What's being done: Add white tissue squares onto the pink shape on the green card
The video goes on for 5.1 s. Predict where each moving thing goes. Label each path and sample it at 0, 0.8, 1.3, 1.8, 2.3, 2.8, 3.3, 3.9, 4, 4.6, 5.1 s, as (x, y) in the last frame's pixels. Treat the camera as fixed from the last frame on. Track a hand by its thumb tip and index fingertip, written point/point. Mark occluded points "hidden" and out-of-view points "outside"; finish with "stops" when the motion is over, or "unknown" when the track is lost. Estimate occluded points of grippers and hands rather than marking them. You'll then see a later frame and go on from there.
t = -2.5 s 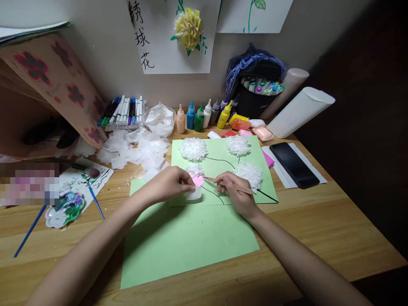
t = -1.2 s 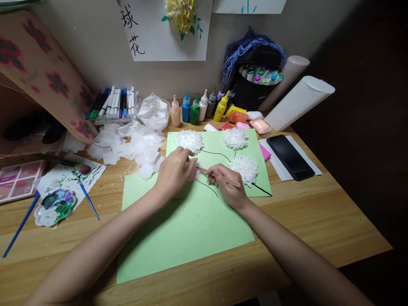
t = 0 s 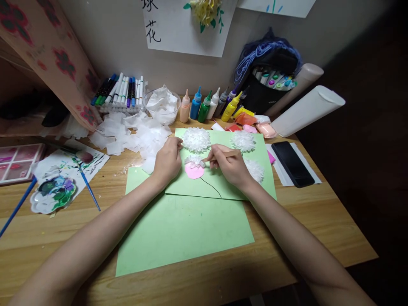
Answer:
wooden craft stick tool: (221, 156) (216, 155) (235, 160) (230, 178) (233, 178) (238, 180) (225, 188) (223, 178) (222, 176) (207, 154) (225, 162)
white tissue square: hidden hidden hidden (154, 141) (154, 143) (182, 149) (200, 169) (195, 164) stops
left hand: (175, 150)/(183, 145) (175, 150)/(183, 146) (175, 151)/(183, 146) (156, 147)/(152, 142) (153, 147)/(150, 145) (182, 150)/(178, 154) (200, 169)/(199, 171) (188, 154)/(191, 157) (182, 153)/(186, 155) stops
right hand: (212, 146)/(209, 163) (206, 145)/(206, 162) (231, 148)/(220, 163) (230, 168)/(218, 173) (233, 169)/(221, 174) (239, 173)/(225, 178) (223, 181)/(214, 191) (220, 171)/(212, 180) (219, 169)/(212, 178) (197, 145)/(203, 161) (221, 150)/(215, 164)

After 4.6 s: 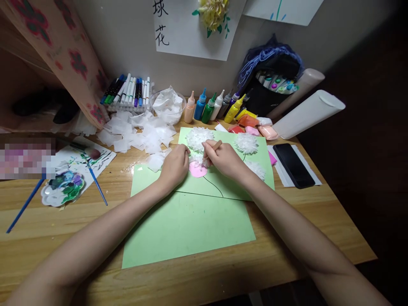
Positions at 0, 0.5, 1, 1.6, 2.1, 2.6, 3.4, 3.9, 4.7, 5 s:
wooden craft stick tool: (212, 153) (228, 161) (222, 157) (239, 150) (234, 182) (235, 182) (234, 183) (232, 182) (210, 188) (208, 186)
white tissue square: hidden hidden hidden hidden hidden (156, 144) (149, 139) (174, 147) (178, 170) (191, 165)
left hand: (185, 153)/(189, 155) (185, 153)/(189, 155) (185, 153)/(189, 155) (185, 153)/(190, 156) (161, 158)/(158, 155) (158, 146)/(155, 152) (151, 142)/(153, 135) (174, 146)/(177, 138) (177, 166)/(181, 163) (187, 162)/(183, 165)
right hand: (202, 143)/(207, 159) (225, 149)/(219, 163) (215, 147)/(212, 162) (235, 137)/(226, 154) (235, 173)/(222, 182) (235, 173)/(222, 184) (233, 173)/(221, 184) (230, 174)/(219, 185) (204, 185)/(199, 189) (203, 183)/(199, 187)

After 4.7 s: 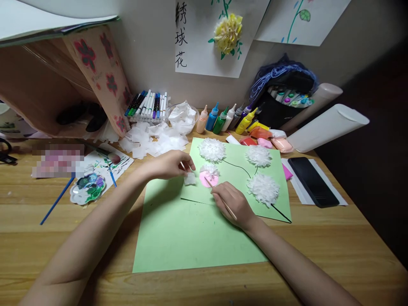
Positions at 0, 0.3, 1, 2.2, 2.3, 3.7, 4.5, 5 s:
wooden craft stick tool: (221, 198) (220, 196) (220, 194) (236, 207) (224, 204) (230, 200) (230, 191) (234, 186)
white tissue square: (190, 178) (203, 174) (206, 175) (214, 179) (213, 179) (211, 180) (213, 176) (214, 175)
left hand: (189, 174)/(193, 171) (199, 171)/(194, 173) (201, 171)/(201, 173) (210, 174)/(209, 174) (209, 172)/(209, 173) (208, 175)/(206, 178) (204, 168)/(202, 172) (204, 168)/(202, 173)
right hand: (215, 195)/(210, 198) (214, 193)/(210, 196) (215, 191)/(211, 194) (226, 208)/(218, 206) (216, 203)/(211, 205) (225, 197)/(217, 199) (225, 182)/(218, 191) (232, 175)/(221, 186)

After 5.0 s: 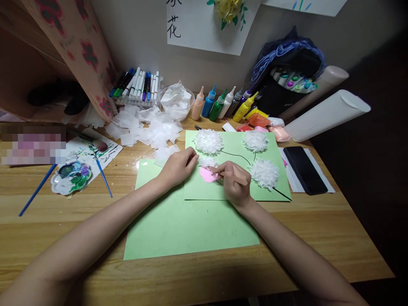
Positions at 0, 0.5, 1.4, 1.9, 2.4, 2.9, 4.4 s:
wooden craft stick tool: (228, 175) (230, 175) (225, 194) (235, 193) (238, 193) (233, 190) (230, 186)
white tissue square: hidden hidden (171, 152) (174, 151) (175, 152) (188, 163) (210, 166)
left hand: (197, 157)/(195, 161) (197, 157)/(195, 161) (172, 150)/(168, 151) (177, 147)/(174, 145) (170, 158)/(171, 155) (190, 158)/(185, 160) (200, 156)/(199, 165)
right hand: (226, 164)/(215, 175) (230, 165)/(217, 177) (227, 191)/(211, 195) (237, 190)/(222, 194) (238, 189)/(224, 194) (229, 186)/(220, 191) (225, 180)/(219, 186)

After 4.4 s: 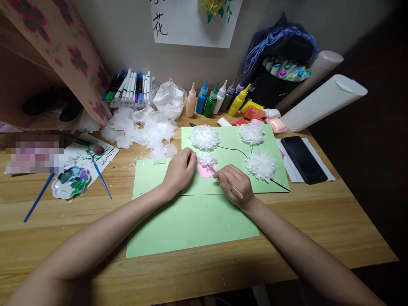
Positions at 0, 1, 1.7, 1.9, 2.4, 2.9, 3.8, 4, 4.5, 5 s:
wooden craft stick tool: (226, 181) (244, 171) (238, 182) (238, 181) (222, 180) (219, 177) (216, 151) (221, 160) (217, 159) (240, 159)
green card with tissue flowers: (231, 157) (227, 155) (228, 154) (228, 154) (228, 154) (227, 154) (224, 151) stops
white tissue square: hidden hidden (174, 146) (191, 161) (204, 165) (204, 162) stops
left hand: (195, 153)/(195, 162) (188, 148)/(189, 158) (173, 144)/(170, 147) (190, 155)/(186, 158) (199, 163)/(196, 165) (198, 160)/(195, 163) (196, 156)/(193, 162) (195, 155)/(192, 162) stops
right hand: (220, 175)/(215, 181) (245, 157)/(230, 172) (239, 170)/(225, 185) (241, 171)/(226, 183) (218, 174)/(211, 181) (212, 173)/(209, 179) (208, 141)/(207, 158) (213, 149)/(210, 165) (210, 148)/(208, 163) (236, 147)/(228, 165)

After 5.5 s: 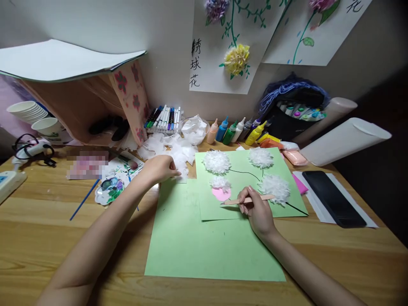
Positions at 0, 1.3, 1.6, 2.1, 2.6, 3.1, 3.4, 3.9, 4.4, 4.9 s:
wooden craft stick tool: (247, 200) (257, 218) (280, 221) (262, 205) (263, 202) (245, 193) (245, 187) (263, 198) (252, 193) (239, 176)
white tissue square: (180, 174) (223, 190) (239, 203) (236, 195) (231, 189) (231, 188) (230, 185) (229, 181) stops
left hand: (180, 172)/(174, 172) (219, 192)/(215, 194) (235, 199)/(231, 201) (229, 188)/(227, 192) (225, 182)/(229, 184) (225, 179)/(228, 182) (224, 177)/(227, 180) (223, 177)/(226, 180) (223, 177)/(226, 180) (205, 175)/(209, 178)
right hand: (248, 187)/(242, 203) (256, 209)/(242, 220) (281, 212)/(261, 218) (260, 194)/(250, 204) (259, 193)/(249, 200) (241, 192)/(237, 195) (242, 188)/(238, 189) (263, 187)/(247, 196) (249, 183)/(240, 196) (231, 167)/(238, 186)

